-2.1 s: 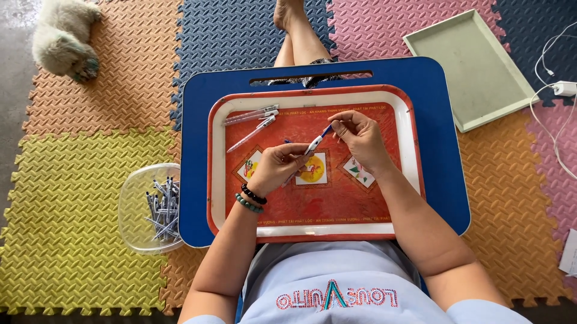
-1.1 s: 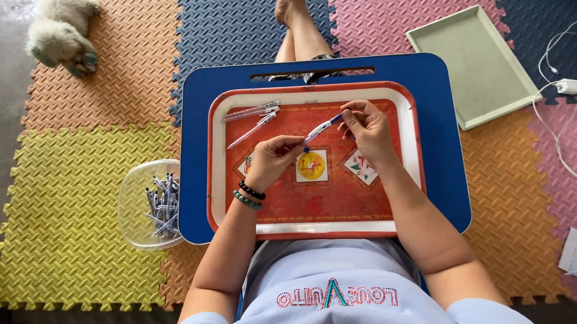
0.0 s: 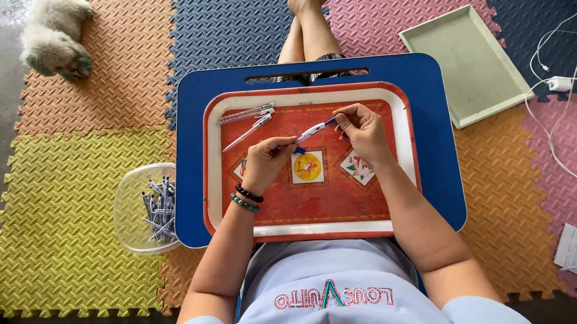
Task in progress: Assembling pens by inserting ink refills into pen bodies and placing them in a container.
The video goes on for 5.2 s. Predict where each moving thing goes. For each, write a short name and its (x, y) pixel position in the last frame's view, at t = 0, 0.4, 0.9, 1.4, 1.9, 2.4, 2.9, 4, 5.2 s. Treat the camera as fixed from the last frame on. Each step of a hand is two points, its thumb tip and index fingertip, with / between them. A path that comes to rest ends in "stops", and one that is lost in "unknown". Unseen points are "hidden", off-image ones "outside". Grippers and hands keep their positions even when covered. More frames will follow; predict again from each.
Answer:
clear pen body with white clip: (300, 138) (301, 138) (302, 139) (301, 139) (301, 139) (302, 140) (249, 120) hidden hidden
clear pen body with white clip: (247, 133) (247, 133) (247, 133) (247, 133) (247, 133) (247, 133) (247, 133) (250, 133) (302, 150)
left hand: (296, 145)/(297, 139) (297, 146)/(298, 140) (300, 147)/(300, 139) (296, 145)/(297, 138) (296, 146)/(296, 140) (296, 147)/(296, 142) (241, 138)/(244, 122) (243, 135)/(248, 128) (295, 155)/(301, 145)
right hand: (337, 114)/(336, 114) (337, 114)/(335, 113) (339, 115)/(337, 114) (327, 124)/(325, 125) (325, 125)/(325, 132) (327, 128)/(326, 127) (324, 128)/(323, 123) (305, 104)/(307, 100) (323, 136)/(321, 132)

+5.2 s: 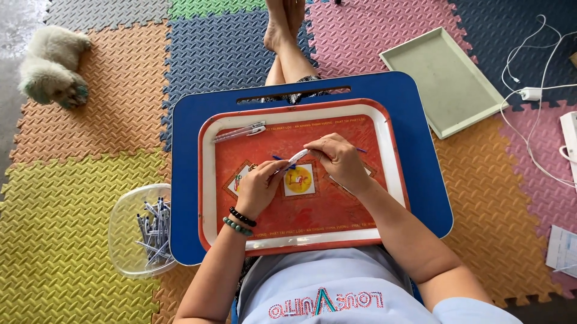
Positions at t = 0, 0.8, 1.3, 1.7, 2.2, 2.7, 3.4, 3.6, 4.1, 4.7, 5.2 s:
clear pen body with white clip: (287, 166) (284, 164) (284, 164) (282, 162) (282, 163) (278, 165) (213, 144) (211, 142) (268, 153) (282, 168) (287, 172)
short blue pen plunger: (269, 170) (269, 170) (269, 170) (269, 170) (269, 170) (269, 170) (269, 170) (272, 170) (309, 135) (299, 152) (298, 143)
thin blue ink refill: hidden hidden (337, 146) (324, 141) (318, 146) (318, 141) hidden hidden hidden hidden hidden
left hand: (283, 171)/(288, 162) (280, 171)/(284, 160) (281, 172)/(284, 160) (280, 171)/(283, 159) (280, 171)/(285, 160) (277, 171)/(282, 160) (224, 153)/(214, 144) (218, 146)/(211, 141) (276, 164)/(271, 151) (282, 173)/(284, 163) (289, 176)/(291, 166)
right hand: (308, 152)/(306, 148) (327, 153)/(335, 143) (335, 146)/(337, 145) (324, 140)/(324, 140) (318, 144)/(318, 143) (304, 145)/(305, 142) (302, 157)/(296, 151) (280, 176)/(280, 169) (313, 138)/(313, 136) (307, 145)/(303, 147) (306, 145)/(309, 140)

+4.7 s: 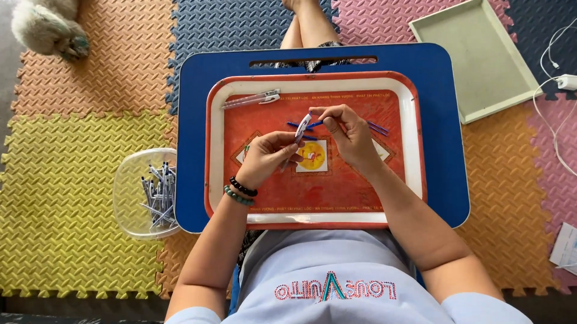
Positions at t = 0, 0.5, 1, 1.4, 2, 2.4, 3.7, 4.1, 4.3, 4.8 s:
clear pen body with white clip: (296, 140) (302, 145) (297, 149) (295, 147) (281, 144) (298, 143) stops
short blue pen plunger: (316, 124) (314, 115) (368, 82) (368, 82) (371, 83) (378, 81) (330, 116) (329, 121) (330, 121) (327, 125)
left hand: (294, 145)/(297, 135) (301, 149)/(304, 139) (298, 151)/(301, 136) (292, 145)/(297, 135) (280, 137)/(287, 128) (296, 147)/(299, 134) stops
right hand: (325, 117)/(320, 119) (322, 117)/(326, 111) (372, 85)/(376, 83) (372, 84)/(372, 82) (376, 85)/(375, 82) (382, 86)/(383, 83) (336, 114)/(338, 112) (332, 118)/(336, 108) (337, 115)/(340, 110) (332, 120)/(331, 117)

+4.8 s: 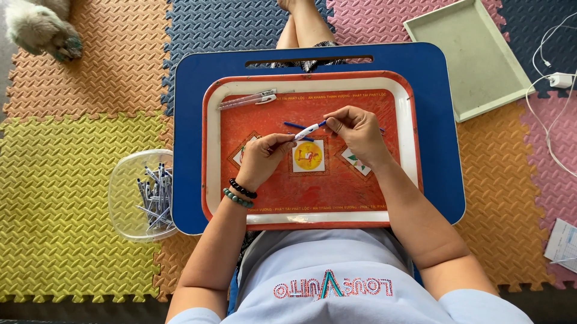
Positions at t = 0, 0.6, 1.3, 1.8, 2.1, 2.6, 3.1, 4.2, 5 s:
clear pen body with white clip: (296, 138) (296, 137) (259, 124) hidden hidden hidden hidden hidden hidden
clear pen body with white clip: (248, 103) (248, 103) (248, 103) (248, 103) (248, 103) (248, 93) (251, 101) (310, 153) (299, 143)
left hand: (290, 144)/(294, 136) (289, 144)/(292, 137) (258, 132)/(263, 120) (157, 172)/(159, 167) (169, 107)/(167, 96) (253, 93)/(256, 88) (258, 103)/(249, 98) (312, 144)/(311, 117) (302, 132)/(299, 110)
right hand: (328, 119)/(327, 116) (320, 128)/(319, 126) (341, 106)/(333, 106) (292, 88)/(296, 85) (392, 149)/(388, 143) (357, 147)/(350, 144) (337, 124)/(339, 119) (313, 116)/(317, 110) (355, 120)/(356, 116)

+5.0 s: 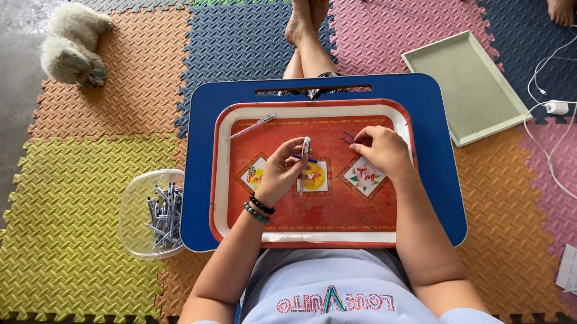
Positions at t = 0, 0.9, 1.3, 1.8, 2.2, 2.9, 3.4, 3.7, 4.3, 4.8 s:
clear pen body with white clip: (303, 165) (303, 167) (300, 161) (307, 167) (282, 147) (296, 162) (304, 170) (310, 175) stops
short blue pen plunger: (299, 146) (299, 146) (299, 146) (299, 146) (299, 146) (312, 150) (350, 125) (330, 131) (331, 135) (330, 142)
thin blue ink refill: (352, 144) (330, 143) (332, 144) hidden hidden hidden hidden hidden hidden hidden
left hand: (306, 157)/(303, 137) (307, 161)/(306, 141) (304, 165)/(309, 149) (308, 173)/(316, 157) (281, 142)/(276, 123) (297, 156)/(295, 138) (306, 163)/(307, 146) (314, 170)/(316, 153) stops
right hand: (355, 147)/(356, 142) (332, 142)/(330, 142) (335, 142)/(334, 141) (314, 157)/(313, 137) (314, 147)/(314, 141) (316, 150)/(313, 147) (351, 121)/(349, 114) (323, 142)/(331, 118) (322, 142)/(330, 124) (329, 136)/(331, 133)

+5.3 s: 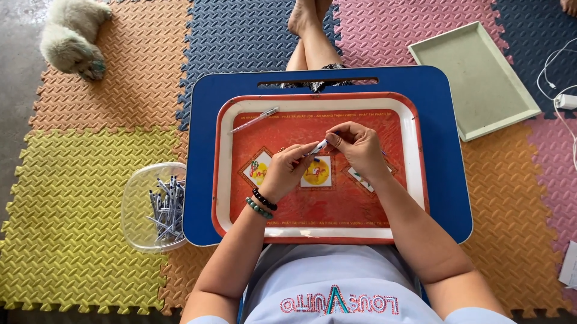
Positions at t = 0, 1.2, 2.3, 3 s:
clear pen body with white clip: (308, 155) (309, 147) (310, 144) (146, 179)
left hand: (312, 155)/(317, 141) (306, 152)/(311, 145) (306, 151)/(310, 144) (145, 185)/(145, 181)
right hand: (327, 133)/(329, 131) (330, 128)/(327, 134) (337, 121)/(335, 141) (359, 132)/(361, 133)

